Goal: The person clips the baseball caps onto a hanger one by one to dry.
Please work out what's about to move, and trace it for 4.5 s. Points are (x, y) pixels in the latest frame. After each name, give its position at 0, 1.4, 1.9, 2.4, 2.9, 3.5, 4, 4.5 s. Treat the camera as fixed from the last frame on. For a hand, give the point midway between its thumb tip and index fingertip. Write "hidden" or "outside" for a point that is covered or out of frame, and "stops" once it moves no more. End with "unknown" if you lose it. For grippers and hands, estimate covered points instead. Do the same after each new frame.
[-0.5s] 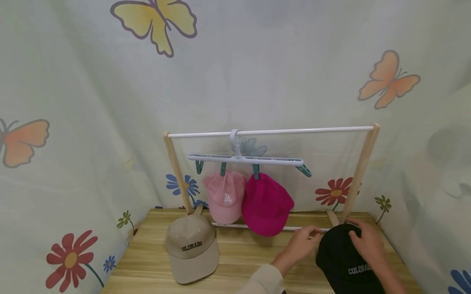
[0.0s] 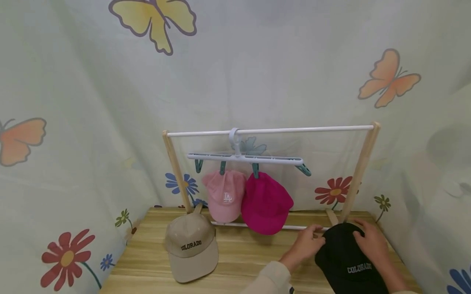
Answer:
left hand: (325, 230) (329, 234) (332, 234) (334, 234) (338, 236) (337, 237) (336, 235) (330, 232)
right hand: (354, 222) (349, 223) (347, 224) (348, 226) (347, 229) (344, 228) (344, 225) (341, 223)

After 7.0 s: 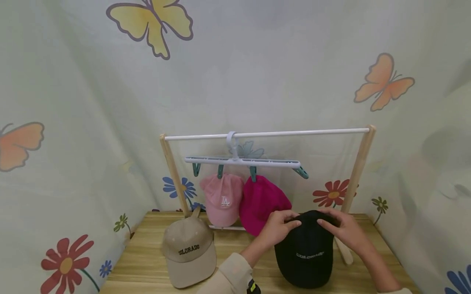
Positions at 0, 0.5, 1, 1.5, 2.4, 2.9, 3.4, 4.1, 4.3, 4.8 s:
black Colorado baseball cap: (305, 249) (303, 246) (304, 238) (310, 235) (310, 228) (308, 225) (308, 226) (308, 227) (308, 228) (312, 229)
left hand: (304, 218) (300, 214) (300, 207) (305, 201) (304, 196) (303, 190) (291, 172) (300, 167) (301, 168) (297, 170)
right hand: (318, 213) (314, 210) (315, 203) (320, 199) (319, 193) (320, 190) (321, 192) stops

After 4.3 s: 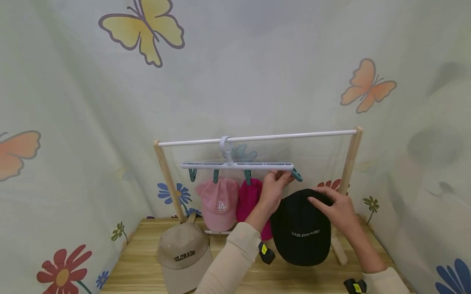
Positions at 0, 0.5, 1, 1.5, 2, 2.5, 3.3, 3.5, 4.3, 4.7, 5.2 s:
left hand: (293, 169) (289, 172) (287, 172) (296, 175) (296, 175) (296, 176) (296, 178) stops

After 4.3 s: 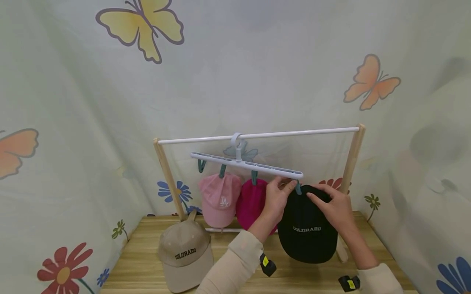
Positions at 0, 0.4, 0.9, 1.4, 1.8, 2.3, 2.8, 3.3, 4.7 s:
black Colorado baseball cap: (308, 225) (306, 225) (305, 223) (306, 216) (303, 213) (297, 206) stops
left hand: (298, 178) (297, 178) (295, 178) (286, 184) (282, 196) (271, 210) (263, 221) (257, 231) (233, 243)
right hand: (311, 189) (311, 190) (311, 188) (317, 184) (323, 185) (304, 206) (285, 226) (275, 239) (254, 240)

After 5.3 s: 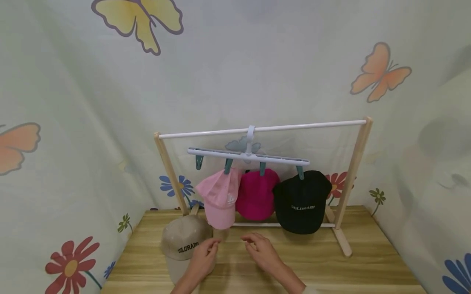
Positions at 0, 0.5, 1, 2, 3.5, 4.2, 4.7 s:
left hand: (224, 238) (217, 238) (209, 236) (191, 226) (182, 217) stops
right hand: (246, 237) (237, 238) (230, 240) (222, 236) (197, 226) (192, 223) (196, 221)

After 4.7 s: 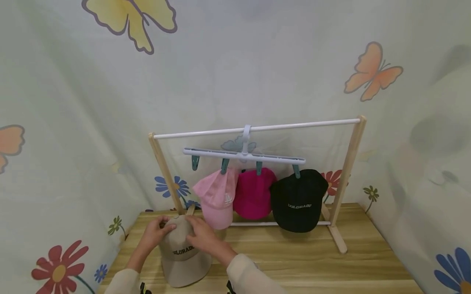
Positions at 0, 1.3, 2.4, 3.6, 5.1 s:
left hand: (179, 221) (179, 228) (181, 227) (184, 221) (189, 217)

